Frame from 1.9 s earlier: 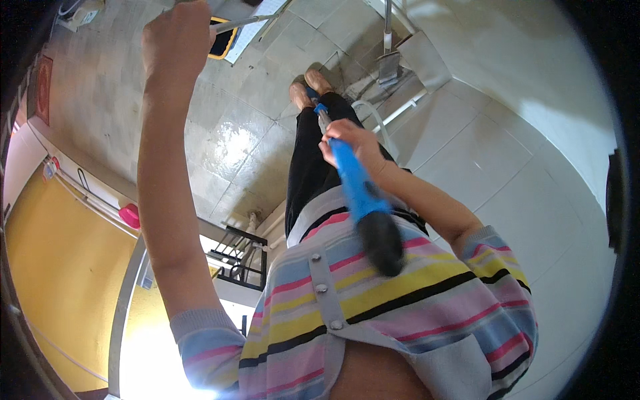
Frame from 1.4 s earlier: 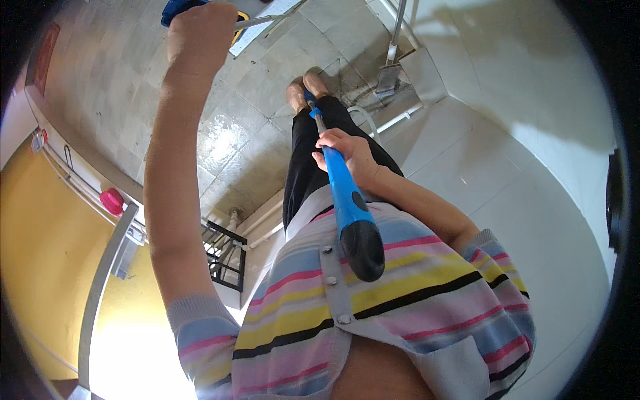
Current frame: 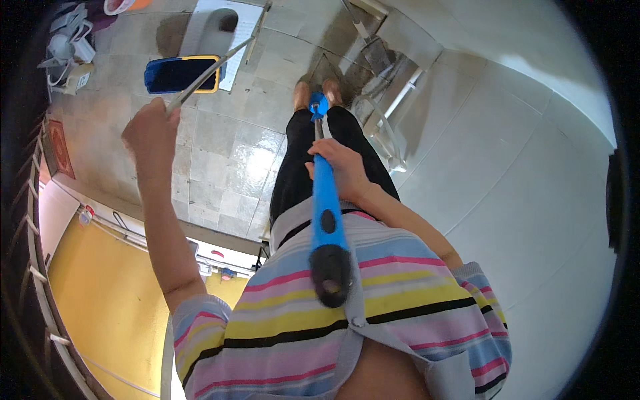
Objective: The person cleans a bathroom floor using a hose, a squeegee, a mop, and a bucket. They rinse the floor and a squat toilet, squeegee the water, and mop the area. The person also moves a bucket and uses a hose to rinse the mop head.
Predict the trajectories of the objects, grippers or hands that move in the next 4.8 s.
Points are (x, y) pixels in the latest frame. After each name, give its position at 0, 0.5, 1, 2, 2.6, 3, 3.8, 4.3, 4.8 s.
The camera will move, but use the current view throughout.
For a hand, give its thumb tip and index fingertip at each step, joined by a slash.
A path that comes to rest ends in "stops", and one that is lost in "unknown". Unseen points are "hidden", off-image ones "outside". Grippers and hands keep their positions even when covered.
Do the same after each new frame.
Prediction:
blue-handled round mop: (317, 115) (336, 122) (348, 131) (347, 220) (331, 152) (326, 141) (329, 187) (333, 180) (317, 172)
long-handled floor squeegee: (208, 73) (224, 68) (229, 83) (210, 116) (165, 87) (164, 91) (178, 96) stops
left hand: (174, 109)/(162, 117) (168, 119)/(154, 125) (182, 138)/(170, 138) (174, 122)/(171, 116) (147, 93)/(145, 86) (143, 99)/(140, 94) (139, 112)/(138, 106) stops
right hand: (311, 166)/(317, 153) (308, 170)/(312, 155) (321, 169)/(328, 155) (411, 245)/(403, 246) (433, 199)/(429, 201) (418, 163)/(415, 166) (421, 170)/(412, 179) (382, 111)/(382, 128) (342, 103)/(349, 120)

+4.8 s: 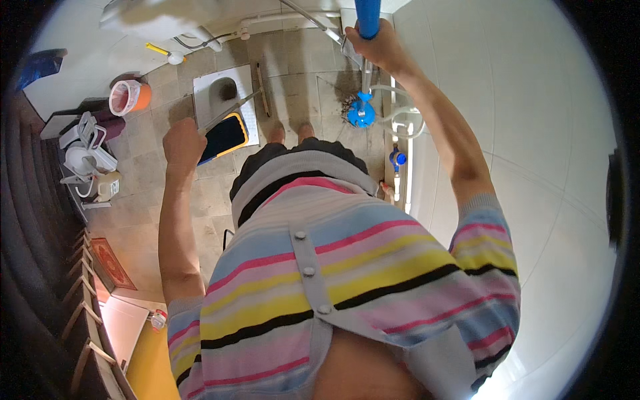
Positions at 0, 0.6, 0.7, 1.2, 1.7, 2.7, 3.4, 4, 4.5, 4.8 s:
blue-handled round mop: (365, 95) (353, 99) (355, 97) (368, 86) (367, 84) (332, 86) (309, 97) (312, 98) (340, 84) (354, 77)
long-handled floor squeegee: (226, 113) (220, 119) (220, 122) (224, 116) (225, 110) (215, 102) (207, 103) (202, 109) (206, 109) (210, 105)
left hand: (197, 137)/(191, 133) (193, 144)/(187, 141) (191, 144)/(189, 142) (190, 140)/(184, 138) (196, 125)/(191, 123) (197, 110)/(189, 111) (193, 116)/(181, 120) (180, 122)/(170, 124) (179, 130)/(168, 132) (187, 112)/(176, 115)
right hand: (347, 34)/(359, 46) (362, 52)/(371, 63) (374, 38)/(381, 49) (445, 47)/(444, 55) (457, 40)/(456, 50) (383, 70)/(385, 72) (345, 107)/(351, 115) (357, 97)/(360, 102) (441, 58)/(444, 67) (439, 50)/(441, 56)

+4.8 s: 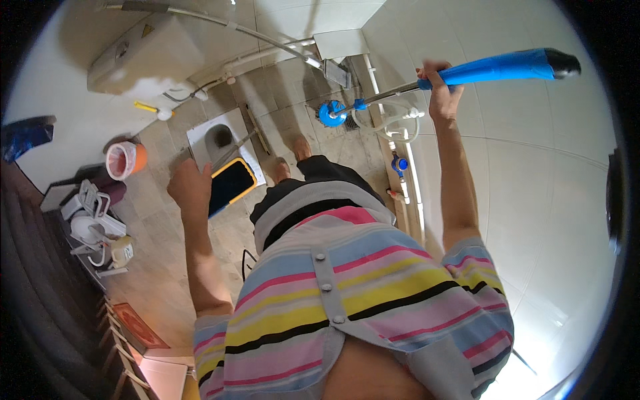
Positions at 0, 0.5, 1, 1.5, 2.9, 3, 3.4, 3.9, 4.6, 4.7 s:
blue-handled round mop: (361, 104) (379, 99) (387, 86) (403, 69) (416, 89) (418, 90) (427, 85) (423, 77) (418, 57) (419, 55)
long-handled floor squeegee: (228, 154) (218, 116) (203, 88) (219, 88) (294, 63) (301, 58) (318, 50) (342, 52) stops
flat mop with gray grip: (233, 25) (233, 25) (224, 30) (269, 6) outside outside (395, 7) (417, 2) outside outside
left hand: (206, 164)/(194, 169) (198, 55)/(196, 55) (186, 23)/(184, 27) outside/(212, 1) outside outside outside (417, 14)/outside stops
right hand: (431, 64)/(432, 69) (447, 67)/(446, 74) (460, 80)/(460, 88) (464, 80)/(463, 88) (463, 106)/(461, 113) (463, 108)/(461, 114) (465, 105)/(462, 112) (457, 90)/(454, 99) (448, 62)/(446, 72) (447, 59)/(446, 68)

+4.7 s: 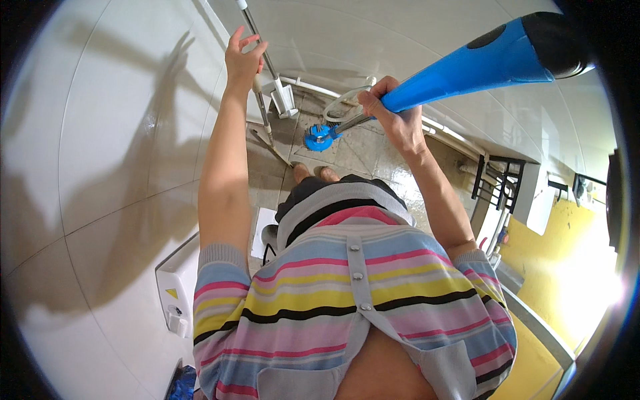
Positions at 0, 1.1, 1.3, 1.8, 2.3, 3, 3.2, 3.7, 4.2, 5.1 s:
blue-handled round mop: (336, 131) (297, 129) (295, 129) (283, 123) (271, 131) (315, 165) (336, 181) (339, 235) (347, 181) (325, 158)
long-handled floor squeegee: (260, 101) (227, 175) (231, 176) (247, 183) (252, 180) (238, 124) stops
blue and yellow bucket: (308, 267) (308, 267) (308, 267) (308, 267) (308, 267) (308, 267) (308, 267) (308, 267) (308, 267) (322, 224)
left hand: (266, 43)/(244, 29) (173, 163)/(169, 153) (175, 162)/(173, 154) (181, 151)/(175, 146) (193, 126)/(179, 124) (319, 248)/(316, 250) (375, 283)/(377, 282) (378, 263)/(375, 264) (325, 249)/(330, 247) (338, 229)/(329, 232)
right hand: (361, 94)/(370, 102) (308, 48)/(318, 51) (319, 50)/(329, 55) (310, 51)/(321, 56) (297, 63)/(307, 65) (330, 93)/(334, 90) (343, 123)/(346, 118) (347, 188)/(355, 184) (359, 186)/(380, 188) (469, 152)/(482, 141)

